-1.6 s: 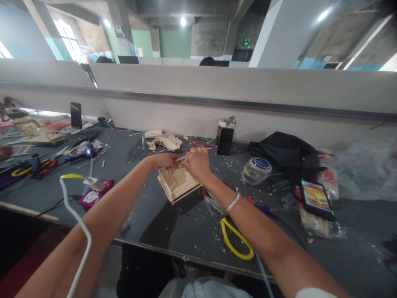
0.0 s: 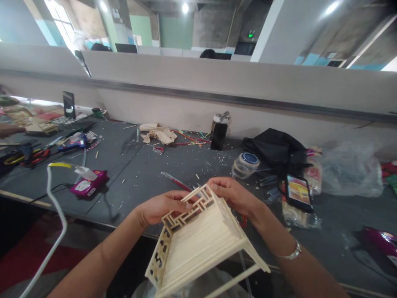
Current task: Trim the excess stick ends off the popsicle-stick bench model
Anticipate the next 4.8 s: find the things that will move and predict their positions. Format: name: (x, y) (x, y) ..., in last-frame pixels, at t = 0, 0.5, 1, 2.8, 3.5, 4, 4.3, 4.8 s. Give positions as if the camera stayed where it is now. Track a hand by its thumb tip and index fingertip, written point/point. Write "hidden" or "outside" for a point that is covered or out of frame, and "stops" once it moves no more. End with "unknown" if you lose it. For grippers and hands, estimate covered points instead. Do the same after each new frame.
popsicle-stick bench model: (200, 243) (198, 219) (195, 235) hidden (184, 235) (186, 194) (177, 186) (174, 183)
left hand: (194, 209)/(205, 205) (185, 195)/(190, 187) (192, 205)/(203, 201) unknown
right hand: (209, 188)/(212, 196) (246, 158)/(249, 169) (209, 193)/(208, 194) (242, 178)/(249, 191) (224, 189)/(228, 196) (230, 182)/(231, 185) (253, 173)/(253, 176) (253, 177)/(255, 174)

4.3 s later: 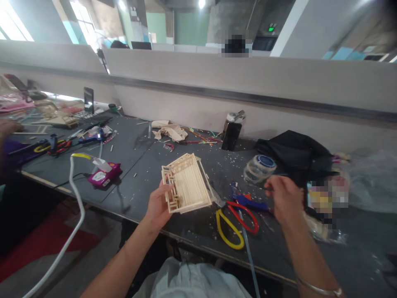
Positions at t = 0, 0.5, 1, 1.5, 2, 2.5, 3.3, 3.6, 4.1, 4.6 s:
popsicle-stick bench model: (187, 184) (185, 180) (187, 174) (186, 176) (188, 177) (188, 176) (188, 176) (187, 176) (184, 177) (184, 177)
left hand: (175, 187)/(175, 173) (164, 177)/(172, 172) (172, 177)/(175, 171) (187, 195)/(187, 191) (169, 181)/(168, 168) (175, 180)/(180, 169) (176, 181)/(181, 170) (178, 182)/(182, 175) (181, 180)/(178, 183) (179, 181)/(177, 182)
right hand: (270, 177)/(269, 179) (270, 180)/(272, 178) (237, 195)/(234, 189) (208, 190)/(206, 179) (196, 191)/(197, 184) (197, 186)/(199, 186) (197, 187)/(201, 187) (192, 188)/(192, 179) (185, 182)/(188, 183) (185, 181)/(187, 185)

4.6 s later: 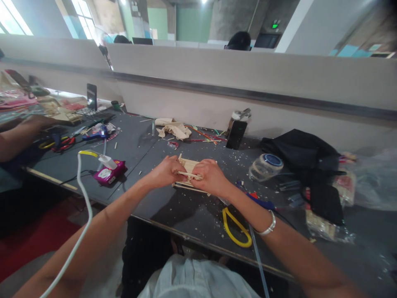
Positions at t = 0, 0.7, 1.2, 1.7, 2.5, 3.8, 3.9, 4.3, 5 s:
popsicle-stick bench model: (191, 175) (192, 175) (192, 175) (192, 174) (195, 175) (193, 174) (193, 173) (168, 167) (169, 167)
left hand: (186, 178)/(184, 180) (186, 178)/(184, 179) (187, 178)/(184, 179) (187, 178)/(184, 178) (173, 182)/(166, 168) (175, 166)/(178, 169) (176, 167)/(178, 168) (174, 186)/(170, 180) (154, 170)/(156, 169)
right hand: (193, 179)/(194, 182) (191, 179)/(194, 181) (193, 181)/(196, 181) (193, 181)/(196, 182) (215, 194)/(217, 193) (214, 184)/(217, 191) (215, 181)/(217, 187) (226, 171)/(229, 181) (224, 206)/(224, 212)

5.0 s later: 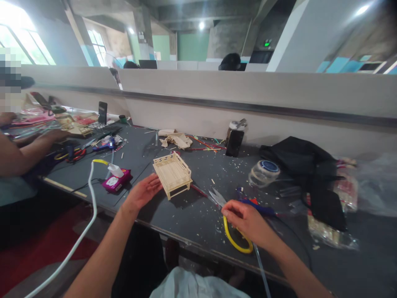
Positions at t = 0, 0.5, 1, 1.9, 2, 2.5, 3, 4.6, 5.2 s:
popsicle-stick bench model: (172, 174) (183, 180) (184, 173) (196, 176) (196, 176) (200, 176) (196, 168) (190, 167) (160, 154)
left hand: (158, 177)/(160, 176) (186, 185)/(183, 177) (195, 187)/(191, 181) (195, 192)/(201, 176) (195, 193)/(202, 177) (194, 192)/(206, 174) (187, 185)/(199, 167) (187, 175)/(185, 168) (162, 158)/(159, 151)
right hand: (223, 210)/(224, 215) (196, 176)/(190, 175) (203, 161)/(197, 160) (216, 181)/(212, 182) (209, 187)/(205, 182) (241, 183)/(237, 192) (329, 197)/(299, 198) (257, 165)/(253, 168) (281, 234)/(278, 236)

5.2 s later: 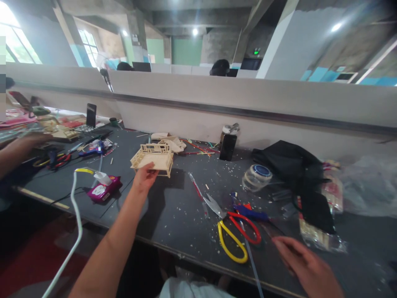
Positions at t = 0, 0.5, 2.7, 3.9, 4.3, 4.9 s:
scissors with red and yellow handles: (231, 227) (231, 227) (180, 194) (171, 193) stops
black smartphone with light rim: (228, 147) (228, 147) (228, 147) (228, 145) (220, 147) (209, 170)
blue hot glue gun: (249, 212) (249, 212) (249, 212) (249, 212) (249, 212) (242, 207)
left hand: (155, 165)/(151, 157) (152, 182)/(150, 178) (184, 198)/(185, 195) (219, 143)/(220, 144) unknown
right hand: (277, 243)/(273, 244) (285, 249)/(282, 244) (330, 196)/(322, 192) (230, 144)/(233, 142) (226, 144)/(227, 141) (256, 216)/(251, 198)

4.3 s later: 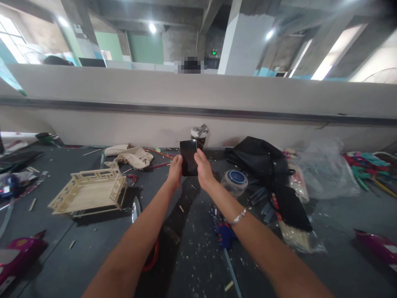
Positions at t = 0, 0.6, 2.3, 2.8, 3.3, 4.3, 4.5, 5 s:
black smartphone with light rim: (189, 158) (177, 196) (174, 198) (174, 198) (173, 198) (177, 200) stops
blue hot glue gun: (223, 230) (223, 228) (241, 176) stops
right hand: (195, 154)/(196, 148) (240, 236)/(230, 214) (276, 203)/(282, 179) outside/(313, 293) (336, 247)/(311, 234) (190, 199)/(187, 187) (190, 201)/(187, 188) (193, 200)/(189, 190)

